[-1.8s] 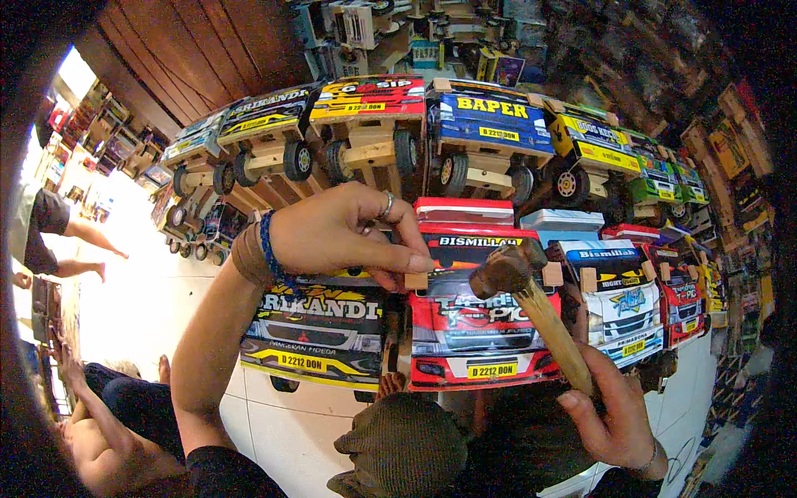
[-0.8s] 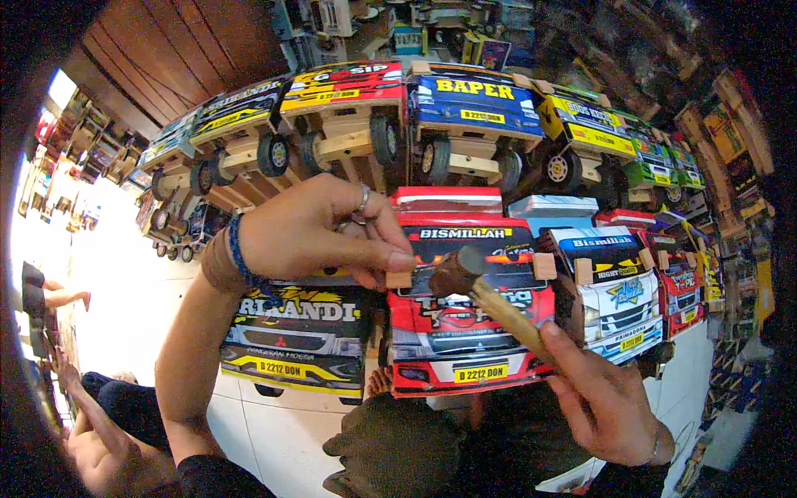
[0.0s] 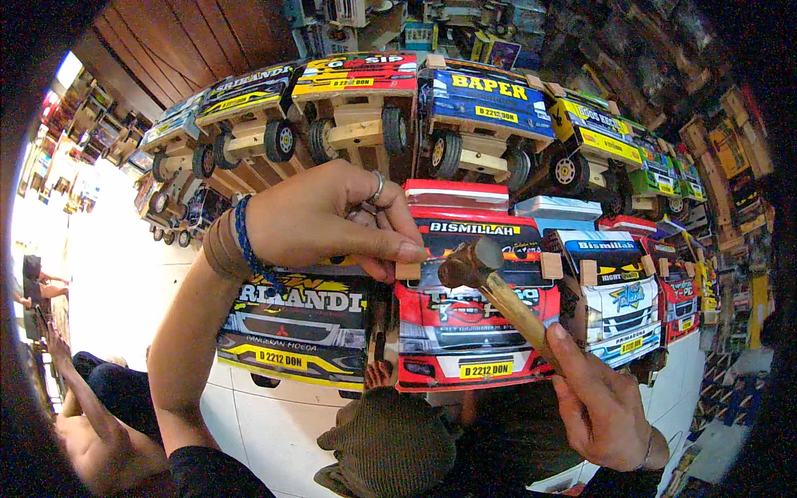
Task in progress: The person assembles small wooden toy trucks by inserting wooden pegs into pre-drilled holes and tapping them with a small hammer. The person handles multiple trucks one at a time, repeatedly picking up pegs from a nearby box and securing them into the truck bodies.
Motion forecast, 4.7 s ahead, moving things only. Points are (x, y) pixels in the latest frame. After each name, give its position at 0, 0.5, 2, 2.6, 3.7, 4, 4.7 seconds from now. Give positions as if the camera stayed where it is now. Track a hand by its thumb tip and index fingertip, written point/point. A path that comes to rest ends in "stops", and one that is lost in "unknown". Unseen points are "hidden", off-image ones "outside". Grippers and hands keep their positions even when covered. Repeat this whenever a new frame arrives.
small hammer with wooden handle: (503, 298) (529, 287) (541, 280) (510, 292) hidden (692, 392) (624, 379)
left hand: (418, 251)/(410, 252) (416, 250)/(412, 254) (414, 247)/(411, 243) (413, 249)/(411, 246) (383, 239)/(374, 233) (354, 216)/(346, 207) (330, 194)/(325, 180)
right hand: (565, 390)/(557, 329) (579, 387)/(573, 327) (579, 386)/(588, 319) (570, 392)/(556, 335) (737, 371)/(743, 336) (707, 362)/(701, 360) (612, 368)/(617, 361)

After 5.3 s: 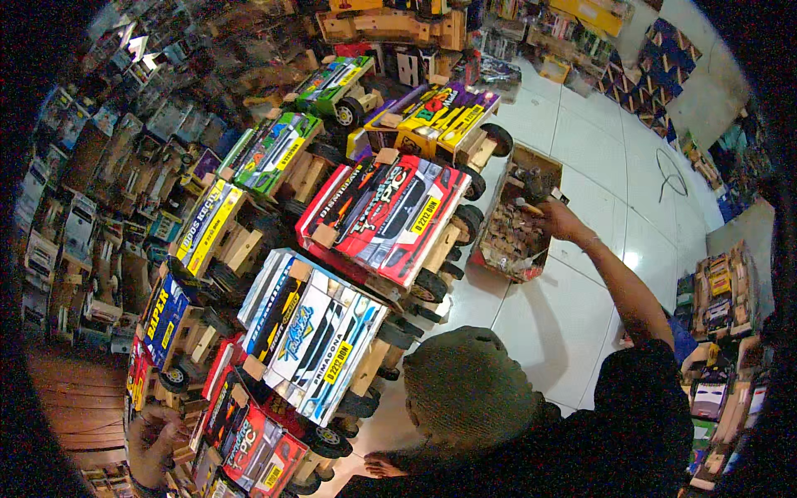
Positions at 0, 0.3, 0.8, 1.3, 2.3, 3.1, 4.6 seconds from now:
small hammer with wooden handle: (548, 217) (618, 211) (139, 403) (452, 227) (454, 124) (179, 235) (131, 336)
small square wooden peg: hidden hidden (87, 463) (112, 384) (152, 318) (150, 324) (158, 322)
left hand: (170, 426)/(169, 419) (212, 453)/(193, 422) unknown
right hand: (533, 223)/(533, 214) (581, 196)/(586, 195) (151, 444)/(145, 377) (426, 230)/(422, 203) (451, 196)/(452, 186) (199, 299)/(214, 281) (161, 337)/(131, 324)

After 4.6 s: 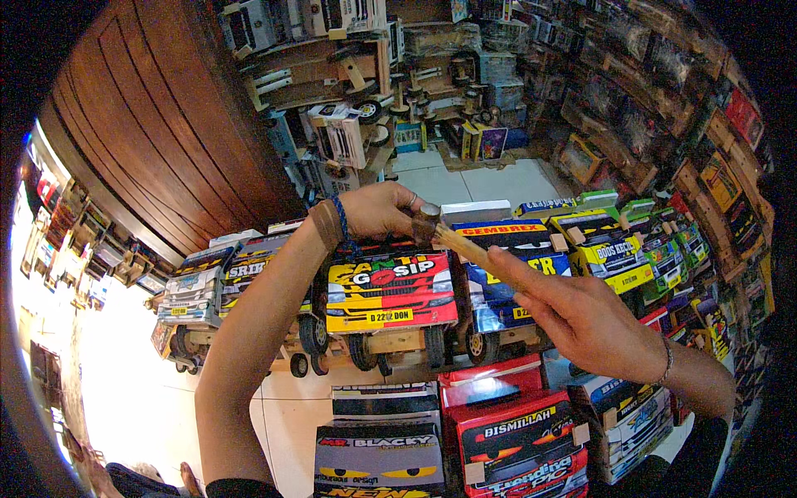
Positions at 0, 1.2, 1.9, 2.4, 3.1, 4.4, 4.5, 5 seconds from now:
small hammer with wooden handle: (463, 247) (459, 229) (697, 161) hidden (676, 408) (687, 403) hidden hidden
left hand: (430, 238)/(432, 235) (429, 245)/(437, 233) (438, 237)/(439, 229) (392, 235)/(407, 210) (362, 241)/(372, 211) (345, 284)/(323, 252) (342, 284)/(318, 256) (331, 277)/(311, 254)
right hand: (530, 307)/(502, 249) (534, 306)/(499, 246) (712, 257)/(717, 201) unknown

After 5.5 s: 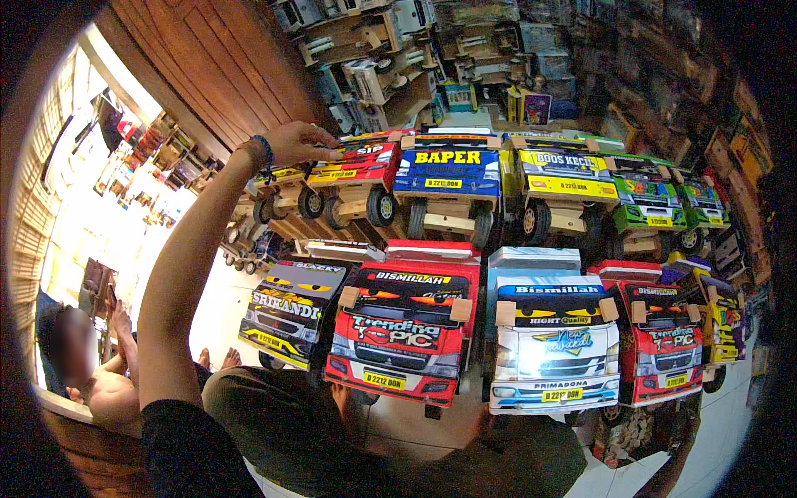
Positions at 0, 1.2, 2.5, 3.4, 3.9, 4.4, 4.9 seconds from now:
small hammer with wooden handle: hidden hidden (687, 469) (692, 240) (501, 137) (435, 121) (373, 154)
small square wooden peg: hidden hidden (343, 142) (344, 154) stops
left hand: (337, 159)/(331, 151) (396, 106)/(411, 94) (339, 134)/(348, 137) (342, 146)/(350, 149) (342, 147)/(349, 151) stops
right hand: (694, 400)/(685, 404) (734, 326)/(741, 305) (664, 461)/(704, 431) (636, 317)/(670, 291) (456, 206)/(492, 173) (416, 180)/(443, 147) (396, 193)/(392, 152)

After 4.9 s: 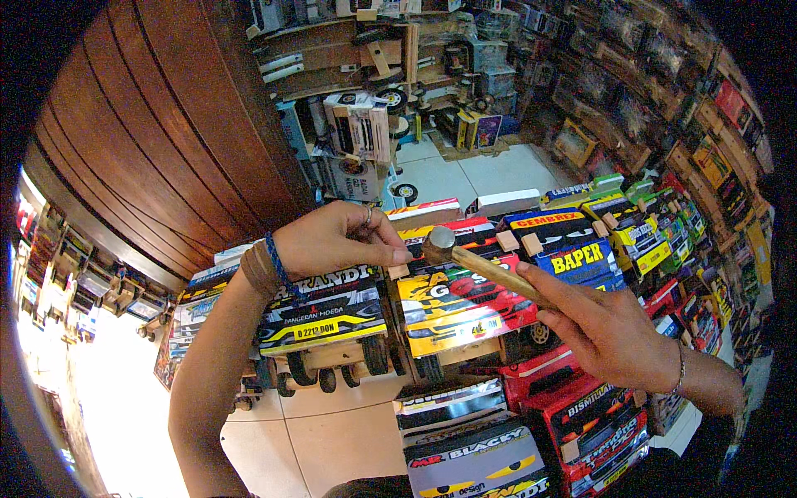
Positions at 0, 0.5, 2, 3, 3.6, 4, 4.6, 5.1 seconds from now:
small hammer with wooden handle: (483, 266) (474, 273) (519, 250) (535, 247) (488, 279) (480, 288) (483, 291) (503, 260)
small square wooden peg: (398, 270) hidden (400, 289) stops
right hand: (555, 323)/(534, 268) (549, 327)/(522, 274) (579, 309)/(561, 250) (591, 308)/(575, 250) (565, 335)/(535, 284) (559, 339)/(528, 291) (569, 342)/(532, 298) (585, 328)/(555, 274)

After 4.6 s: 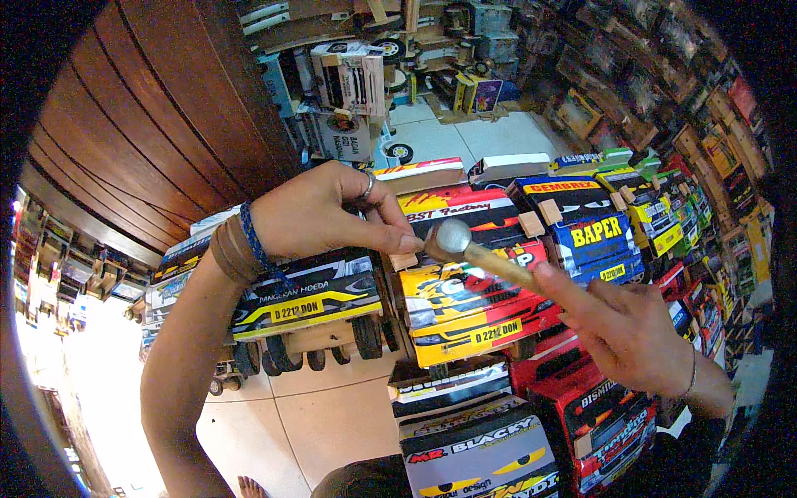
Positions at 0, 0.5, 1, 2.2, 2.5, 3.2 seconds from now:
small hammer with wooden handle: (492, 263) (518, 228) (512, 237) (503, 242) (492, 250) (491, 263)
right hand: (586, 325)/(549, 274) (606, 311)/(578, 247) (594, 310)/(569, 248) (590, 313)/(566, 254) (575, 319)/(546, 256) (577, 325)/(539, 273)

